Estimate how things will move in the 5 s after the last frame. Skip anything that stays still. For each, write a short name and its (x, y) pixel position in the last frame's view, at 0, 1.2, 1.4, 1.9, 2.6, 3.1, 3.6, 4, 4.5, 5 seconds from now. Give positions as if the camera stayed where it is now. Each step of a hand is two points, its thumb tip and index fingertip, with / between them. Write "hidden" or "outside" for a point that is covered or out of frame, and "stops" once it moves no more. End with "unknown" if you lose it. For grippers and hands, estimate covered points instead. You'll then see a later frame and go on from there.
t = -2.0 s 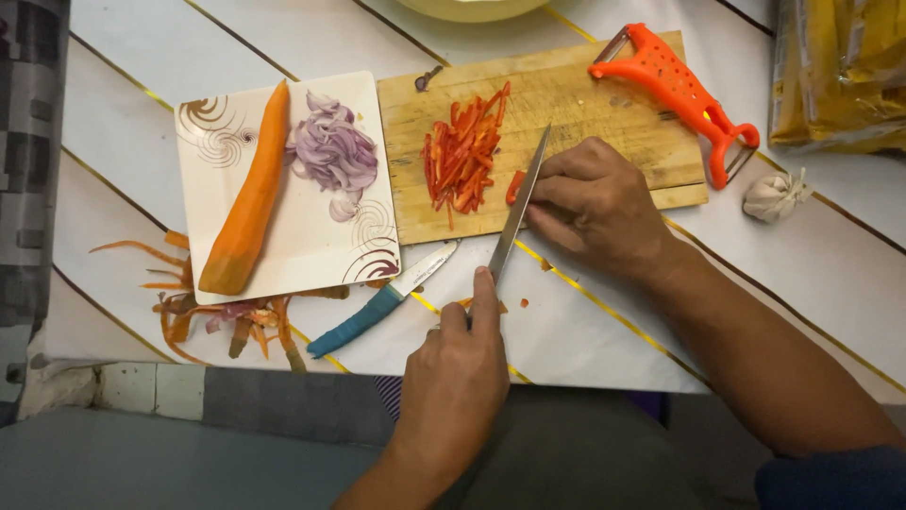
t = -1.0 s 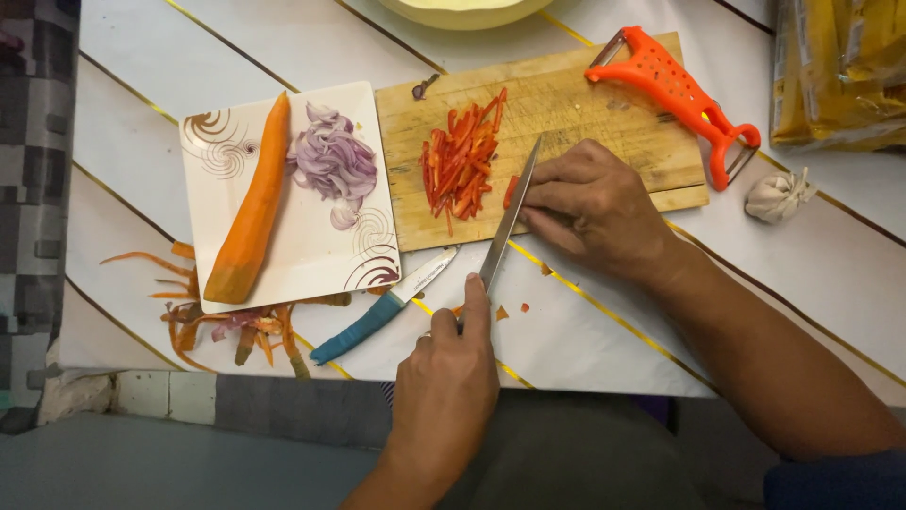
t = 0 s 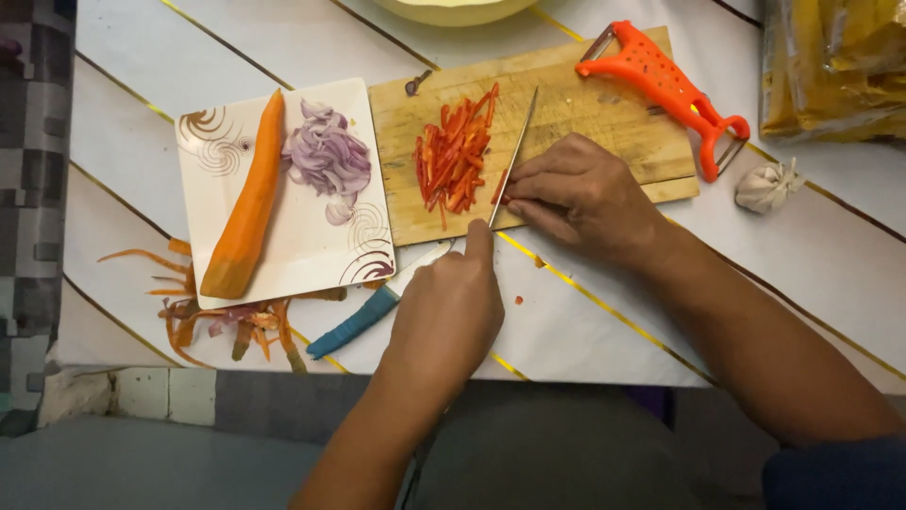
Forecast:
large kitchen knife with black handle: (497, 207) (495, 234) (494, 239) (491, 240) (491, 223) (483, 215) (497, 235) (496, 246) (491, 227) (481, 231)
left hand: (474, 277)/(477, 243) (474, 314)/(471, 263) (472, 322)/(473, 267) (464, 323)/(467, 266) (473, 300)/(470, 250) (471, 279)/(470, 259) (471, 320)/(474, 267) (469, 331)/(472, 278) (473, 307)/(471, 266) (463, 291)/(465, 271)

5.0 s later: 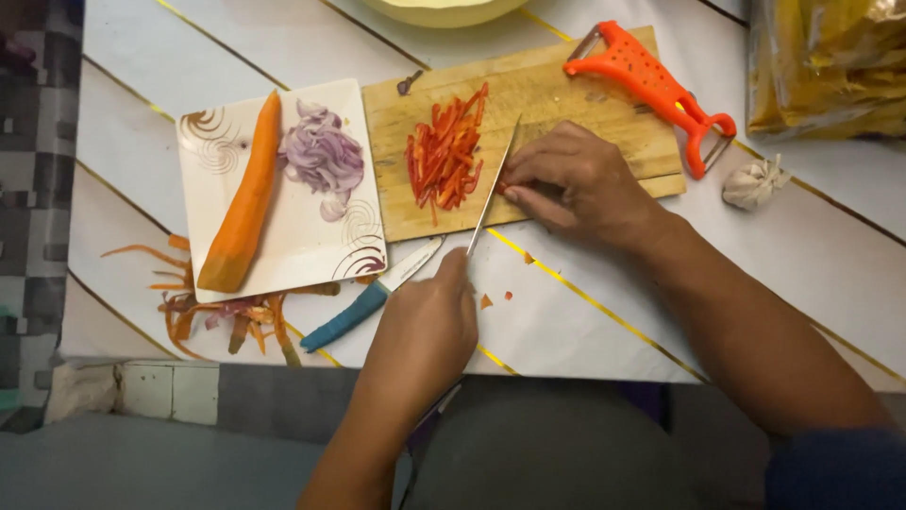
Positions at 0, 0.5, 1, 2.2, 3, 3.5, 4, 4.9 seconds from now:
large kitchen knife with black handle: (478, 228) (482, 224) (496, 240) (492, 243) (469, 222) (497, 238) (494, 240) (489, 228)
left hand: (460, 288)/(463, 268) (467, 297)/(466, 255) (471, 324)/(474, 271) (461, 325)/(469, 282) (461, 281)/(458, 260) (467, 316)/(474, 273) (460, 321)/(470, 280) (475, 301)/(471, 275)

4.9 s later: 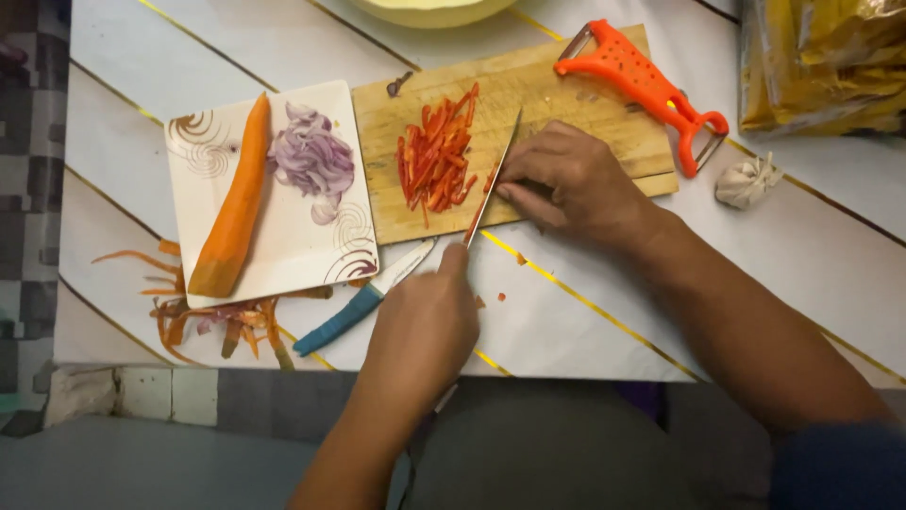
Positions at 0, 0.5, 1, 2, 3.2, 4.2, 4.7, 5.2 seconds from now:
large kitchen knife with black handle: (476, 222) (465, 227) (458, 226) (480, 241) (465, 235) (442, 227) (446, 226) (436, 227)
left hand: (461, 296)/(458, 270) (445, 287)/(449, 270) (446, 295)/(446, 262) (460, 311)/(461, 292) (447, 296)/(448, 289) (436, 274)/(432, 264) (449, 276)/(442, 224) (441, 276)/(430, 214)
right hand: (498, 187)/(502, 183) (494, 185)/(497, 184) (491, 193)/(492, 187) (492, 192)/(499, 186) (494, 179)/(498, 176) (490, 198)/(492, 186) (496, 204)/(495, 188) (488, 204)/(487, 191)

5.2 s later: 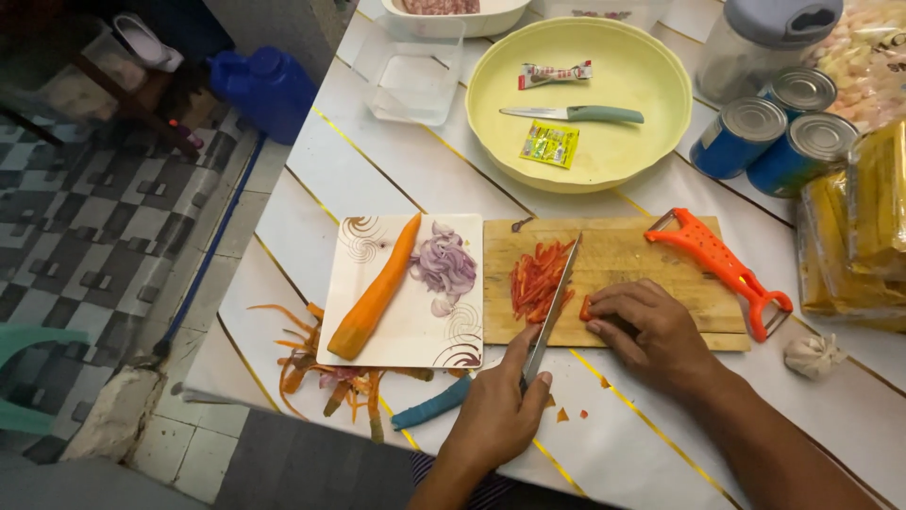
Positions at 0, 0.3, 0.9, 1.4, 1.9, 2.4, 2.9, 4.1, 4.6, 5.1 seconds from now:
left hand: (545, 377)/(538, 324) (548, 378)/(541, 326) (549, 377)/(547, 328) (560, 380)/(549, 325) (574, 379)/(559, 323) (570, 367)/(558, 370) (571, 373)/(563, 350) (562, 370)/(559, 352) (554, 363)/(552, 346) (556, 363)/(552, 340)

